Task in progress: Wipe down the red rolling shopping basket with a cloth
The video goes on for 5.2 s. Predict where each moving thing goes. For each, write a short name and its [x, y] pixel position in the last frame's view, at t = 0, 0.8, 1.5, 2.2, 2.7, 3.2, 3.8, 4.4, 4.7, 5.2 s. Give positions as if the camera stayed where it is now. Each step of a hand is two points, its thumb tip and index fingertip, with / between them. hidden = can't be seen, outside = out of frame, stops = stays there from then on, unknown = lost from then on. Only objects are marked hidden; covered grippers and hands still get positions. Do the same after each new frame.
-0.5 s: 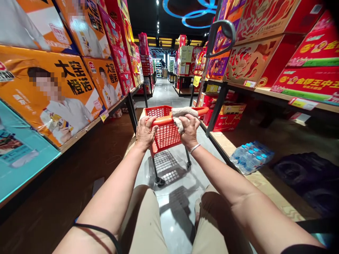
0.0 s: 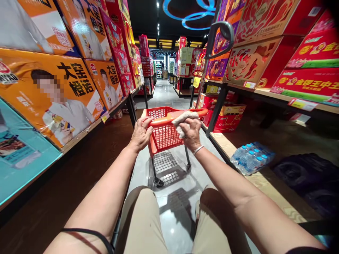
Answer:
whitish cleaning cloth: [183, 120] [207, 112] [195, 116] [188, 119] [182, 122] [173, 122] [175, 101] [174, 69] outside [162, 54]
left hand: [152, 127]/[153, 119] [150, 125]/[152, 117] [159, 130]/[158, 117] [145, 122]/[145, 115] [171, 134]/[171, 120] [163, 134]/[162, 120] [170, 136]/[169, 123] [169, 136]/[169, 124] stops
right hand: [180, 128]/[177, 125] [205, 118]/[203, 114] [198, 122]/[193, 116] unknown

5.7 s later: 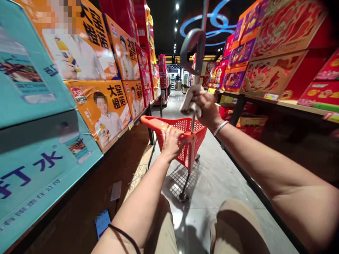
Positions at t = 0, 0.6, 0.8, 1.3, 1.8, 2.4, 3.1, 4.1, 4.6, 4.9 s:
red rolling shopping basket: [183, 143] [187, 138] [188, 138] [189, 136] [189, 138] [188, 145] [187, 144] [190, 143] [190, 141] [188, 143]
whitish cleaning cloth: [191, 102] [189, 140] [183, 148] [181, 147] [187, 151] [188, 136] [188, 135] [177, 139] [179, 145] [182, 154]
left hand: [184, 140]/[184, 134] [180, 138]/[180, 133] [181, 140]/[180, 134] [176, 140]/[174, 134] [174, 142]/[173, 135] [172, 144]/[171, 137] [175, 146]/[170, 137] [170, 145]/[166, 139] stops
right hand: [190, 105]/[190, 101] [186, 145]/[187, 138] [183, 158]/[180, 150] [179, 155]/[179, 145] [185, 156]/[186, 148] [188, 138]/[184, 133] [190, 138]/[188, 136] [177, 147]/[177, 137] [179, 150]/[180, 140] [179, 161]/[177, 153]

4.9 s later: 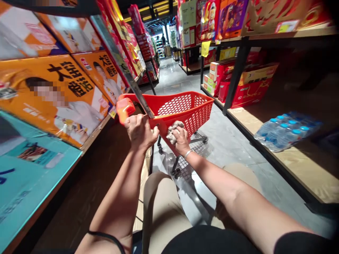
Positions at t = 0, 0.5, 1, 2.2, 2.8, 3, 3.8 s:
red rolling shopping basket: [176, 119] [173, 121] [172, 124] [172, 120] [168, 123] [167, 123] [164, 127]
whitish cleaning cloth: [174, 131] [166, 113] [176, 114] [167, 130] [170, 120] [177, 144] [164, 122]
left hand: [156, 126]/[150, 119] [154, 128]/[150, 122] [154, 128]/[150, 121] [151, 127]/[143, 121] [149, 127]/[143, 119] [149, 127]/[143, 119] [136, 121]/[130, 126]
right hand: [173, 139]/[168, 132] [167, 123]/[164, 113] [178, 116]/[173, 112] [170, 138]/[164, 133] [173, 127]/[169, 123] [178, 142]/[174, 142] [171, 125]/[167, 125]

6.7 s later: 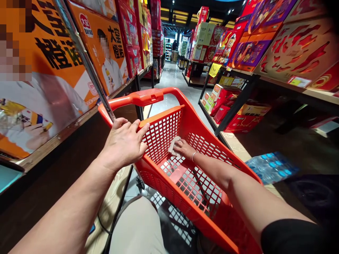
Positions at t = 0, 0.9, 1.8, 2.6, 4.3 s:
whitish cleaning cloth: [174, 146] [158, 147] [191, 143] [209, 164] [227, 199]
right hand: [177, 150]/[171, 148] [156, 150]/[155, 143] [192, 159]/[190, 154] [210, 176]/[211, 170] [231, 203]/[224, 200]

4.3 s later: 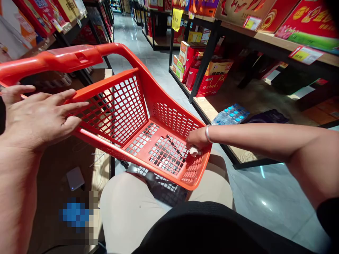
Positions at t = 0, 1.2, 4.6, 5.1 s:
red rolling shopping basket: hidden [141, 131] hidden [143, 121]
whitish cleaning cloth: [193, 150] [135, 152] [155, 164] [155, 162]
right hand: [196, 151]/[191, 152] [137, 152]/[134, 152] [155, 170]/[148, 163] [152, 157]/[147, 153]

